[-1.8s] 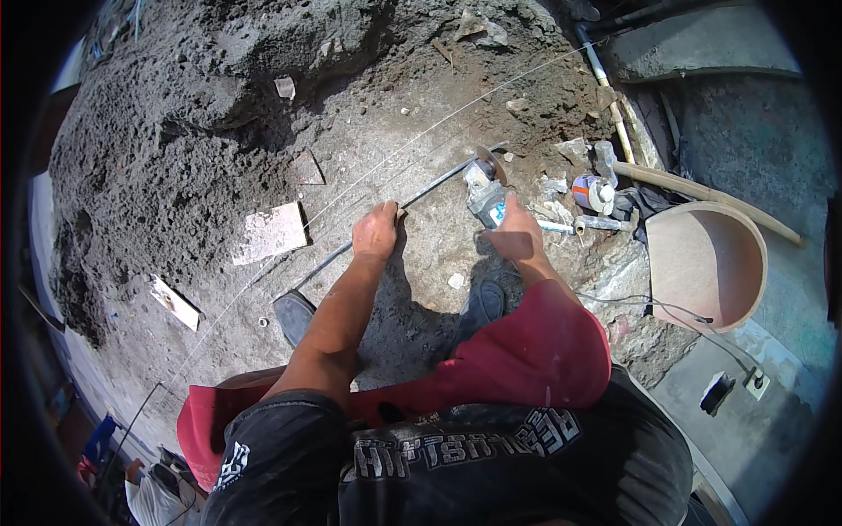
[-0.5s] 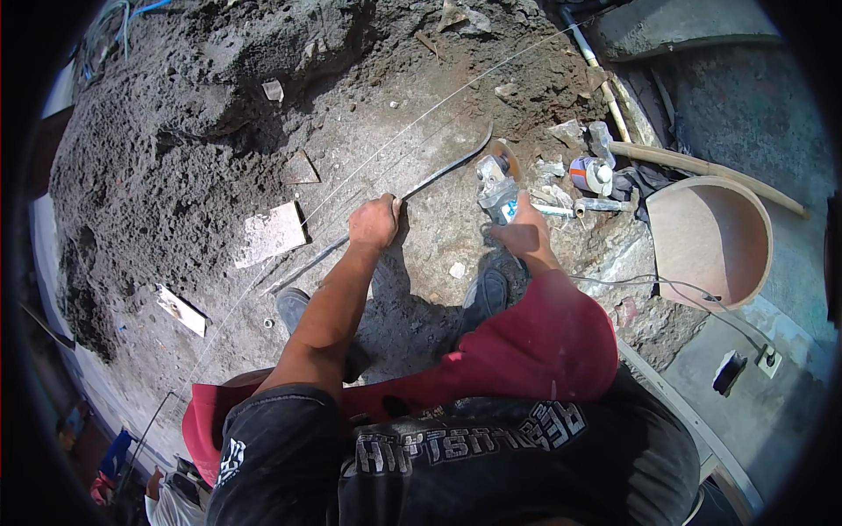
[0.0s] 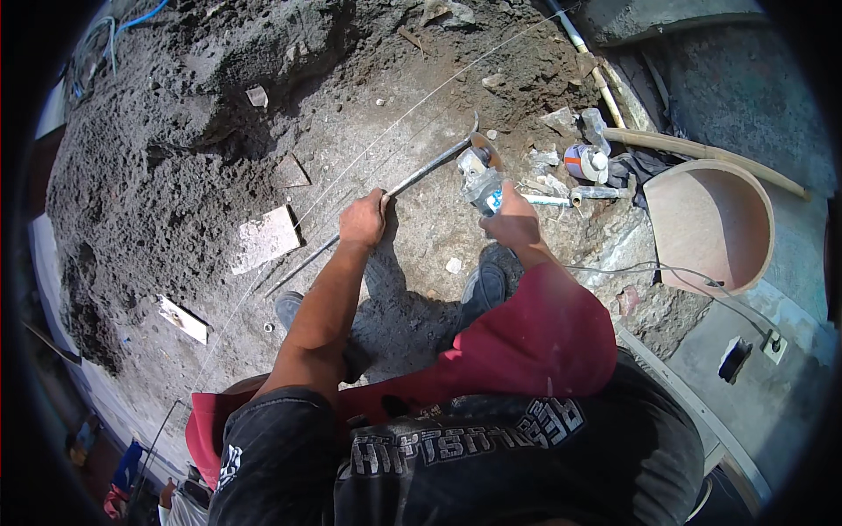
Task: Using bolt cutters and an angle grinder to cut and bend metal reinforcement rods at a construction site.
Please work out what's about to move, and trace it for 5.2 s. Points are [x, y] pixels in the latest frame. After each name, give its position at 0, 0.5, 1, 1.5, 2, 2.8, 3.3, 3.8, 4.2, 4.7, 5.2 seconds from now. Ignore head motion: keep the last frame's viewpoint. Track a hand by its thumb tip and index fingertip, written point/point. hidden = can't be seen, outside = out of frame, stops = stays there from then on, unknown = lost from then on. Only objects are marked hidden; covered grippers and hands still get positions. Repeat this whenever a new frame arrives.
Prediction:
angle grinder: [484, 187] [482, 185] [481, 185] [483, 187] [525, 196] [530, 196] [532, 202] [534, 197] [537, 194] [545, 197] [554, 202]
metal reinforcement rod: [372, 209] [368, 207] [368, 207] [368, 208] [372, 215] [377, 220] [359, 220] [351, 216] [333, 226] [376, 192] [328, 70]
left hand: [387, 198]/[377, 202] [382, 193]/[375, 198] [384, 193]/[375, 198] [386, 196]/[376, 199] [390, 200]/[375, 209] [396, 204]/[379, 214] [372, 204]/[357, 212] [364, 199]/[350, 208] [347, 209]/[341, 215] [410, 152]/[390, 168] outside
right hand: [486, 221]/[504, 194] [485, 219]/[503, 191] [486, 220]/[503, 193] [485, 223]/[504, 193] [519, 232]/[542, 204] [518, 229]/[541, 205] [520, 233]/[539, 212] [521, 229]/[542, 205] [523, 228]/[541, 203] [531, 230]/[548, 201] [535, 237]/[553, 210]

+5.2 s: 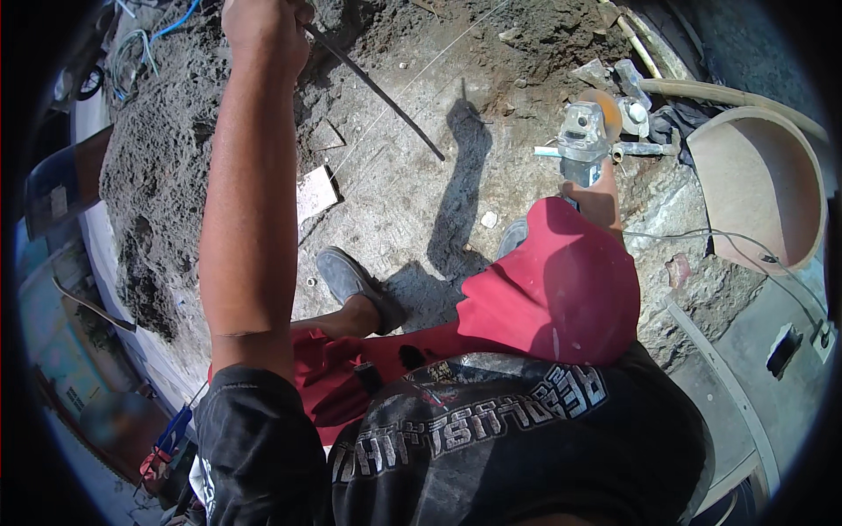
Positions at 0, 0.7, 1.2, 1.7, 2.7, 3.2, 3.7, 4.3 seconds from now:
angle grinder: [583, 149] [582, 149] [562, 146] [520, 136] [520, 132] [528, 140] [550, 127] [558, 114]
metal reinforcement rod: [316, 37] [467, 139] [457, 177] [462, 186] [465, 190] [457, 188] [450, 187] [450, 187]
left hand: outside [474, 110]/[472, 119] [464, 156]/[464, 165] [468, 167]/[467, 176] [471, 172]/[472, 186] [469, 178]/[466, 183] [547, 193]/[554, 184] [536, 167]/[524, 161]
right hand: [565, 185]/[584, 158] [562, 184]/[586, 154] [548, 180]/[572, 150] [512, 168]/[535, 142] [508, 162]/[535, 138] [515, 167]/[542, 142] [540, 143]/[533, 125] [531, 128]/[586, 131]

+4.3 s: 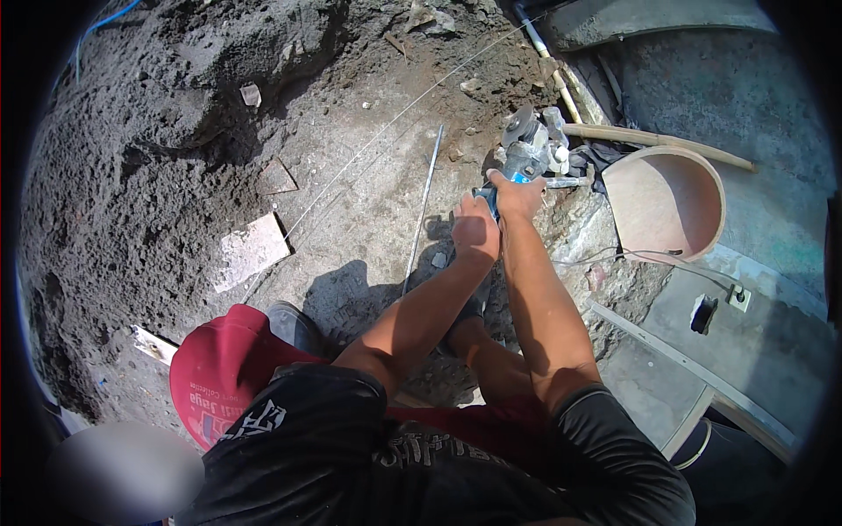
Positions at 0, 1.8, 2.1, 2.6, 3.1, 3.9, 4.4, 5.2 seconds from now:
angle grinder: [517, 164] [482, 163] [483, 158] stops
left hand: [496, 211]/[482, 206] [426, 239]/[419, 244] stops
right hand: [494, 176]/[537, 178] [469, 181]/[500, 164] [471, 179]/[502, 159] stops

